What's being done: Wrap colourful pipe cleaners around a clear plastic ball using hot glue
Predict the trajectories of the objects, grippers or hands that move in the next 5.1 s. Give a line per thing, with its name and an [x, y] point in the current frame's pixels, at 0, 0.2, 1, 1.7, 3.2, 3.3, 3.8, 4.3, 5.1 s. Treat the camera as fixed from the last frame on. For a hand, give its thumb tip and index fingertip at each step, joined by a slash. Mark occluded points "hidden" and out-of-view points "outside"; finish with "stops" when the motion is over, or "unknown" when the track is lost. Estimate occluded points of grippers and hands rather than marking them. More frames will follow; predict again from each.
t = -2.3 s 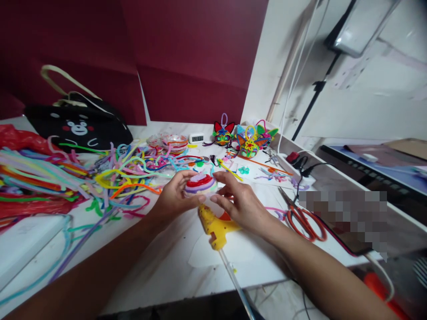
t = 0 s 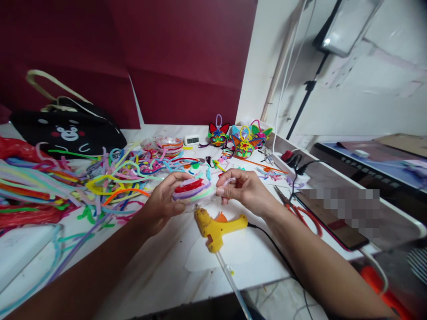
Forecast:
clear plastic ball wrapped in pipe cleaners: [193, 189] [193, 191] [194, 196] [201, 184] [190, 189] [191, 189] [191, 192] [191, 191] [188, 189]
left hand: [189, 206]/[190, 179] [188, 207]/[191, 180] [184, 212]/[192, 182] [189, 196]/[187, 173] [199, 196]/[186, 178] [199, 196]/[187, 179] [200, 198]/[189, 182] [199, 198]/[189, 182] [199, 206]/[183, 172]
right hand: [214, 193]/[219, 188] [212, 197]/[218, 190] [214, 204]/[208, 190] [217, 191]/[215, 171] [210, 195]/[205, 197] [210, 194]/[206, 196] [207, 194]/[210, 197] [208, 193]/[211, 197] [203, 197]/[206, 201]

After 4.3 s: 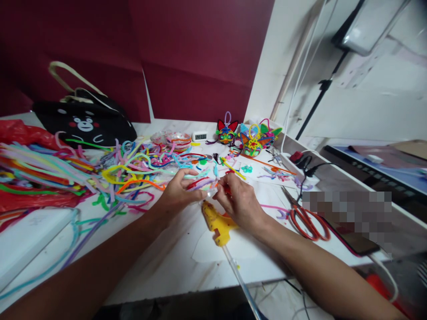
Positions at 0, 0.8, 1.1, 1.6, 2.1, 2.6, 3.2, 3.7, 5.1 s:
short orange pipe cleaner: hidden [222, 206] [209, 212] [214, 214] [212, 206] [213, 204] hidden hidden hidden
left hand: [209, 192]/[198, 176] [208, 200]/[193, 166] [209, 201]/[195, 166] [210, 203]/[196, 165] [207, 198]/[192, 163] [207, 196]/[192, 165] [209, 194]/[193, 170] [206, 196]/[194, 170] [209, 196]/[198, 173]
right hand: [217, 188]/[220, 191] [214, 191]/[216, 195] [214, 199]/[218, 205] [216, 201]/[221, 203] [218, 194]/[221, 198] [219, 190]/[218, 195] [216, 193]/[216, 195] [220, 195]/[214, 197] [218, 192]/[216, 195]

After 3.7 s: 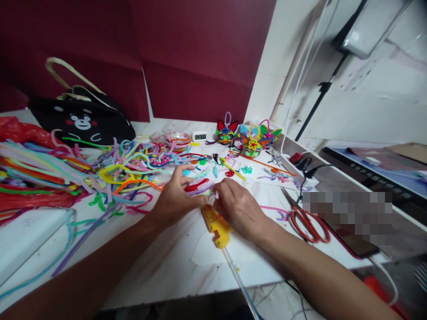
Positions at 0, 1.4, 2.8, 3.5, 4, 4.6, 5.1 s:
short orange pipe cleaner: hidden hidden [214, 215] [218, 197] [215, 216] [217, 221] [218, 215]
left hand: [206, 197]/[194, 170] [209, 196]/[198, 173] [209, 200]/[194, 168] [211, 195]/[199, 173] [211, 197]/[200, 175] [214, 204]/[200, 174] [212, 203]/[200, 173]
right hand: [220, 196]/[214, 198] [218, 193]/[216, 196] [219, 202]/[220, 204] [216, 204]/[219, 200] [220, 206]/[219, 202] [223, 209]/[222, 209] [220, 202]/[218, 207]

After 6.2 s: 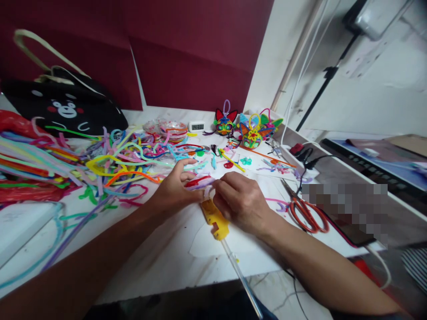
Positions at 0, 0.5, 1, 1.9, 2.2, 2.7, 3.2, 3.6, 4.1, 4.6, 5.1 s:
clear plastic ball wrapped in pipe cleaners: [199, 185] [198, 182] [195, 176] [196, 179] [196, 179] [194, 180] [194, 179] [191, 176] [194, 177] stops
left hand: [212, 195]/[197, 163] [208, 192]/[194, 158] [209, 193]/[193, 151] [208, 194]/[190, 151] [207, 193]/[191, 151] [205, 192]/[190, 151] [205, 189]/[190, 152] [205, 191]/[183, 145] [206, 191]/[186, 148] [206, 186]/[187, 150] [205, 182]/[193, 157]
right hand: [216, 189]/[215, 196] [218, 186]/[213, 190] [218, 186]/[213, 187] [215, 188]/[213, 193] [214, 190]/[212, 195] [215, 187]/[208, 185] [214, 186]/[208, 185] [214, 185]/[209, 184] [215, 187]/[211, 184] [214, 182]/[211, 182] [215, 180]/[210, 183]

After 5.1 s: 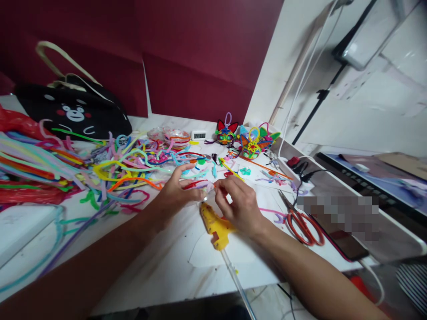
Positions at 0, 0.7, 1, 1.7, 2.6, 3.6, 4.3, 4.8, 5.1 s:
short orange pipe cleaner: hidden hidden hidden hidden [226, 210] [218, 213] [224, 202] [241, 183] [235, 190]
left hand: [209, 191]/[197, 166] [210, 192]/[201, 173] [211, 196]/[193, 162] [209, 198]/[188, 156] [204, 199]/[186, 153] [204, 198]/[192, 156] [207, 201]/[192, 158] [204, 186]/[196, 160] [197, 180]/[195, 166]
right hand: [219, 190]/[213, 193] [218, 192]/[212, 192] [219, 195]/[214, 196] [220, 197]/[216, 198] [222, 198]/[221, 197] [220, 197]/[219, 205] [217, 197]/[220, 206] [244, 176]/[246, 177] [236, 183]/[237, 177]

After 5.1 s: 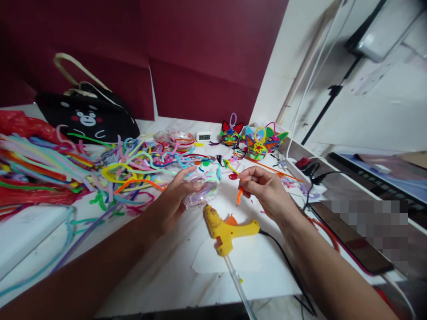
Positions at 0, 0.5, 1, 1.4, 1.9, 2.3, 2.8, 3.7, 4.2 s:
clear plastic ball wrapped in pipe cleaners: [201, 191] [196, 183] [199, 187] [199, 187] [202, 188] [204, 189] stops
short orange pipe cleaner: [240, 193] [228, 208] stops
left hand: [200, 183]/[199, 168] [208, 190]/[186, 158] [213, 200]/[190, 156] [214, 201]/[191, 157] [214, 203]/[194, 158] [215, 205]/[195, 158] [218, 206]/[198, 160] [218, 208]/[202, 160] [215, 207]/[199, 161]
right hand: [241, 186]/[242, 179] [232, 190]/[227, 186] [223, 200]/[219, 201] [226, 193]/[226, 198] [225, 188]/[227, 195] [226, 189]/[230, 191] [226, 192]/[231, 192] [232, 198]/[234, 194] [233, 200]/[233, 195]

